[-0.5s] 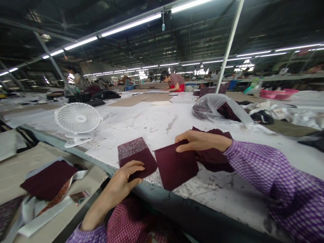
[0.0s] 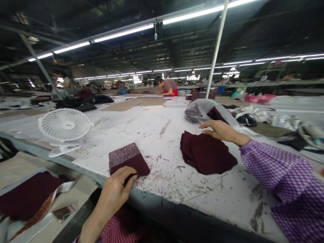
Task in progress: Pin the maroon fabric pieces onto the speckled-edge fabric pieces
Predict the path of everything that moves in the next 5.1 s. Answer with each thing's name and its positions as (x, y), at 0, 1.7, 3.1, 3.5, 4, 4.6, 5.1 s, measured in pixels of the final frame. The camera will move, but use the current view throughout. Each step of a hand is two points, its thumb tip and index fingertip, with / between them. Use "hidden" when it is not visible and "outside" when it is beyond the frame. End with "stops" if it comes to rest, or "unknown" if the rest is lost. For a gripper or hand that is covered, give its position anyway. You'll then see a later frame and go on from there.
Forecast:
maroon fabric piece with speckled edge: (128, 161) (91, 194) (158, 185) (164, 179) stops
left hand: (136, 175)/(137, 174) (82, 166)/(90, 167) (142, 150)/(148, 155) (156, 159)/(160, 158) (156, 159)/(161, 157) (157, 159)/(161, 160) (148, 164)/(153, 165)
right hand: (204, 131)/(200, 129) (136, 174)/(143, 187) (163, 176)/(154, 169) (171, 154)/(166, 153) (164, 153)/(162, 155) (166, 155)/(166, 156) (167, 158)/(160, 160)

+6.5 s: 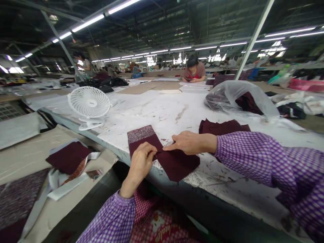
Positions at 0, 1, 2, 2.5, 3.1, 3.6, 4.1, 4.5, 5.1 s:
maroon fabric piece with speckled edge: (177, 163) (211, 141) (243, 131) stops
maroon fabric piece with speckled edge: (143, 140) (143, 140) (143, 145) (138, 147) (138, 149) (181, 162) (184, 161) stops
left hand: (154, 151)/(158, 153) (161, 157)/(156, 150) (148, 147)/(149, 150) unknown
right hand: (181, 145)/(167, 149) (205, 128)/(197, 122) (152, 141)/(152, 144) (151, 146)/(153, 143) (151, 136)/(148, 141) (182, 149)/(173, 136) (187, 136)/(182, 137) (184, 138)/(181, 139) (184, 141)/(183, 141)

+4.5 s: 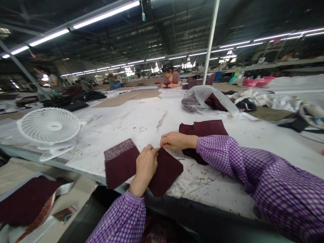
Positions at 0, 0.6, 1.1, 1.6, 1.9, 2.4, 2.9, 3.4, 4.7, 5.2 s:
maroon fabric piece with speckled edge: (165, 171) (166, 173) (166, 172) (166, 172) (163, 172) (161, 175) (160, 174) (163, 173) (208, 132) (208, 132)
maroon fabric piece with speckled edge: (121, 163) (121, 163) (121, 163) (121, 163) (121, 163) (121, 163) (121, 163) (121, 163) (116, 164) (115, 169)
left hand: (155, 152)/(159, 151) (158, 152)/(161, 153) (158, 153)/(160, 154) (155, 154)/(159, 154) (146, 159)/(150, 162) (141, 163)/(143, 166) (137, 165)/(141, 168) (139, 168)/(136, 162) (120, 158)/(120, 161) unknown
right hand: (165, 146)/(162, 148) (165, 149)/(165, 149) (167, 151)/(160, 151) (168, 151)/(160, 152) (170, 152)/(159, 155) (164, 157)/(150, 161) (163, 156)/(148, 161) (156, 162)/(150, 157) unknown

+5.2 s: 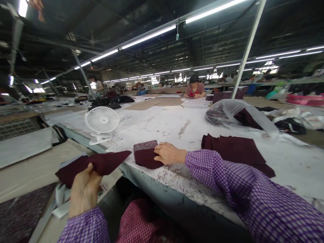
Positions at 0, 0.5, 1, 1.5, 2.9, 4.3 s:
maroon fabric piece with speckled edge: (150, 161) (151, 165) (182, 175) (186, 173) (182, 173) (183, 175)
right hand: (155, 159)/(158, 155) (160, 145)/(158, 157) (183, 164)/(172, 150) (186, 151)/(182, 152) (189, 159)/(180, 159) (176, 165)/(172, 159)

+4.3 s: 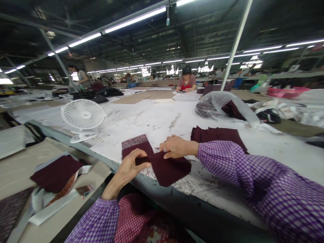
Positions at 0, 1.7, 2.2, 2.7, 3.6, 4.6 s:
maroon fabric piece with speckled edge: (170, 168) (222, 148) (223, 138) stops
maroon fabric piece with speckled edge: (136, 147) (136, 150) (135, 153) (60, 163) (171, 166) (178, 167)
left hand: (149, 161)/(147, 156) (139, 152)/(139, 153) (133, 149)/(132, 151) (61, 160)/(62, 157) (163, 149)/(162, 146) (168, 148)/(170, 148)
right hand: (164, 159)/(161, 153) (223, 138)/(228, 140) unknown

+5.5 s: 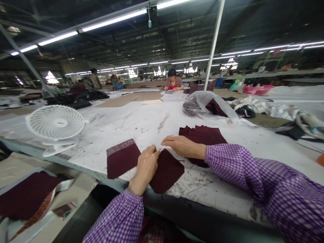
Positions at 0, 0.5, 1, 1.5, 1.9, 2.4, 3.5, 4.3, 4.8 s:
maroon fabric piece with speckled edge: (167, 171) (164, 171) (164, 173) (163, 173) (164, 173) (191, 149) (210, 139) stops
maroon fabric piece with speckled edge: (123, 158) (123, 158) (123, 158) (123, 158) (123, 158) (123, 158) (112, 160) (118, 152) (116, 150)
left hand: (158, 153)/(161, 155) (146, 160)/(150, 162) (145, 162)/(148, 164) (139, 163)/(142, 164) (136, 163)/(136, 160) (136, 162)/(137, 163) (93, 156)/(94, 156) (119, 162)/(125, 159) (119, 163)/(126, 162)
right hand: (170, 146)/(162, 147) (170, 152)/(162, 155) (165, 157)/(151, 160) (162, 156)/(147, 161) (156, 159)/(144, 157) (188, 137)/(184, 133) (132, 158)/(131, 153) (127, 156)/(129, 154) (106, 170)/(108, 164)

